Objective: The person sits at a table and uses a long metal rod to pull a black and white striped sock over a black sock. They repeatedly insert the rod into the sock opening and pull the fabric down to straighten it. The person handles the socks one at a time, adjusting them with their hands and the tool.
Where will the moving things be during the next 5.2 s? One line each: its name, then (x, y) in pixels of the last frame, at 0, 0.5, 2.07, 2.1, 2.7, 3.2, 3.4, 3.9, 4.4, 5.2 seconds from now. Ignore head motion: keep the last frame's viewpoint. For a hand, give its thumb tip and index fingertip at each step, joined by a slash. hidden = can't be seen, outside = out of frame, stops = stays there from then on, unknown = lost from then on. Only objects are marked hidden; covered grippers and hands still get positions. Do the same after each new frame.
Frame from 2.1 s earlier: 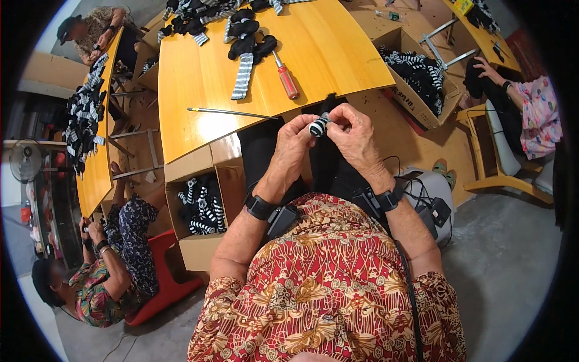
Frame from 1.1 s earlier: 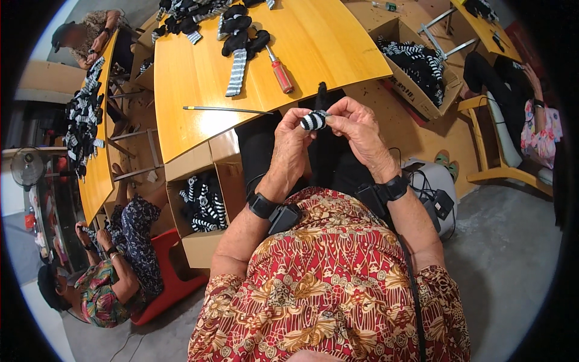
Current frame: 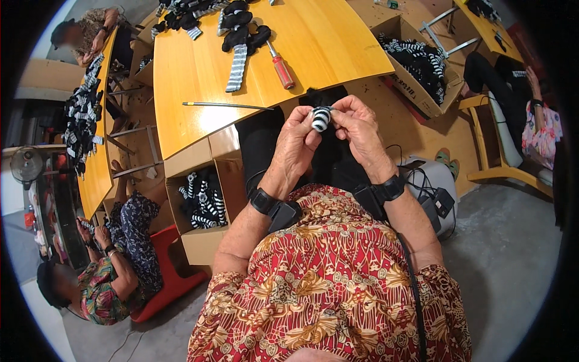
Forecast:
black and white striped sock: (321, 116) (317, 121) (329, 123) (330, 124) (319, 119) (311, 122) (315, 119) (320, 126) stops

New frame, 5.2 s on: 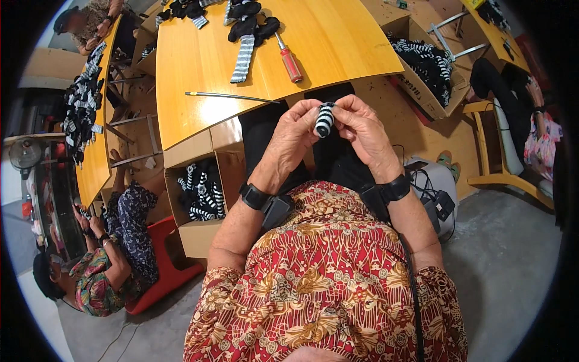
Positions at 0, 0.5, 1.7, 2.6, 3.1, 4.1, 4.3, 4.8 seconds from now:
black and white striped sock: (325, 119) (315, 118) (331, 134) (307, 119) (307, 119) (261, 126) (261, 122) (256, 124)
long red-handled screwdriver: (282, 46) (282, 46) (282, 46) (282, 46) (282, 46) (329, 59) (338, 105) (356, 134)
left hand: (318, 109)/(320, 106) (314, 111)/(312, 109) (322, 120)/(320, 107) (292, 116)/(302, 97) (304, 130)/(309, 109) (264, 124)/(274, 112) (269, 125)/(279, 119) (268, 126)/(271, 119)
right hand: (338, 107)/(338, 108) (330, 109)/(330, 112) (325, 106)/(325, 114) (300, 137)/(304, 101) (303, 134)/(306, 114) (353, 70)/(351, 62) (380, 126)/(364, 100) (404, 160)/(393, 132)

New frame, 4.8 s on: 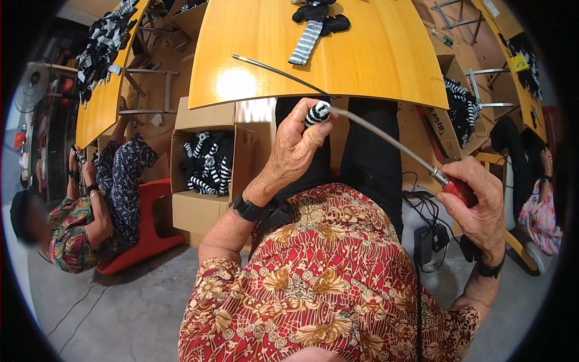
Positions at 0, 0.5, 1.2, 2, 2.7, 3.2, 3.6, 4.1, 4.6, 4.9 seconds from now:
black and white striped sock: (317, 114) (316, 116) (341, 123) (322, 124) (302, 100) (308, 102) (308, 97) (324, 71) (328, 71) (327, 76)
long red-handled screwdriver: (419, 160) (419, 168) (401, 156) (426, 158) (380, 169) (374, 167) (367, 161) (381, 146) stops
left hand: (331, 121)/(332, 115) (328, 124)/(326, 114) (354, 137)/(352, 124) (336, 134)/(335, 124) (282, 85)/(306, 84) (285, 85)/(307, 89) (298, 85)/(313, 85) (311, 59)/(327, 57) (314, 60)/(330, 58) (312, 61)/(327, 63)
right hand: (446, 195)/(447, 169) (449, 193)/(440, 181) (432, 183)/(421, 169) (463, 185)/(451, 154) (407, 212)/(402, 180) (400, 205)/(396, 175) (389, 199)/(385, 172) (395, 188)/(396, 164) (397, 186)/(398, 161) (404, 182)/(401, 162)

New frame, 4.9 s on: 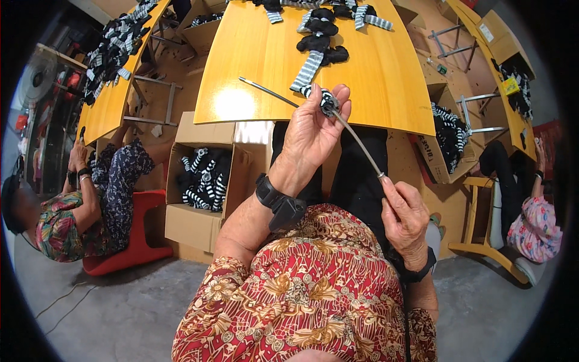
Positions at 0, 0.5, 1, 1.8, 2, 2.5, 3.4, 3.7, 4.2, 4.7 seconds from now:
black and white striped sock: (324, 100) (323, 93) (338, 89) (334, 103) (333, 100) (330, 82) (309, 95) (299, 76) (309, 75) (287, 78)
long red-handled screwdriver: (373, 163) (368, 158) (384, 157) (378, 160) (377, 161) (366, 147) (336, 136) (339, 130) (347, 123) (333, 117)
left hand: (312, 87)/(325, 89) (327, 89)/(339, 91) (346, 99)/(346, 124) (307, 74)/(333, 69) (305, 69)/(330, 67) (335, 73)/(352, 73) (270, 63)/(302, 57) (255, 52)/(295, 39) (269, 49)/(312, 31) (224, 53)/(262, 25)
right hand: (391, 199)/(387, 179) (387, 199)/(381, 175) (396, 195)/(396, 176) (393, 196)/(393, 177) (393, 200)/(393, 181) (376, 188)/(376, 164) (348, 172)/(351, 140) (361, 177)/(366, 151) (362, 162)/(369, 137) (361, 158)/(364, 130)

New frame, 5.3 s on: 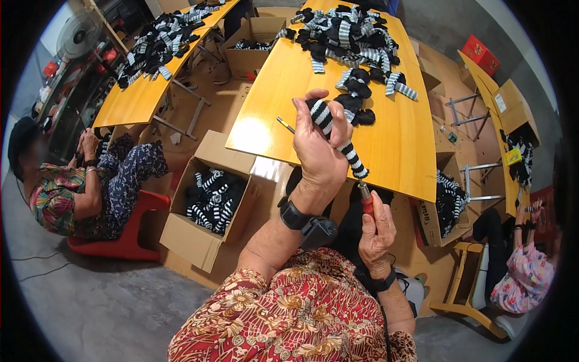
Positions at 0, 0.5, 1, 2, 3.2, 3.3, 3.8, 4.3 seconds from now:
black and white striped sock: (337, 138) (345, 146) (342, 154) (351, 158) (358, 154) (365, 162) (366, 170) (372, 168)
long red-handled screwdriver: (358, 176) (362, 184) (369, 189) (369, 192) (372, 197) (374, 199) (379, 203) (380, 204)
left hand: (294, 99)/(325, 91) (301, 110)/(349, 100) (314, 96)/(350, 103) (354, 111)/(375, 109) (356, 121)/(381, 119) (367, 133)/(389, 132) (351, 132)/(360, 130) (353, 134)/(359, 131)
right hand: (367, 212)/(375, 191) (366, 218)/(371, 197) (384, 222)/(387, 200) (384, 227)/(390, 206) (390, 230)/(386, 211) (385, 228)/(385, 209) (390, 227)/(390, 208) (386, 231)/(391, 214)

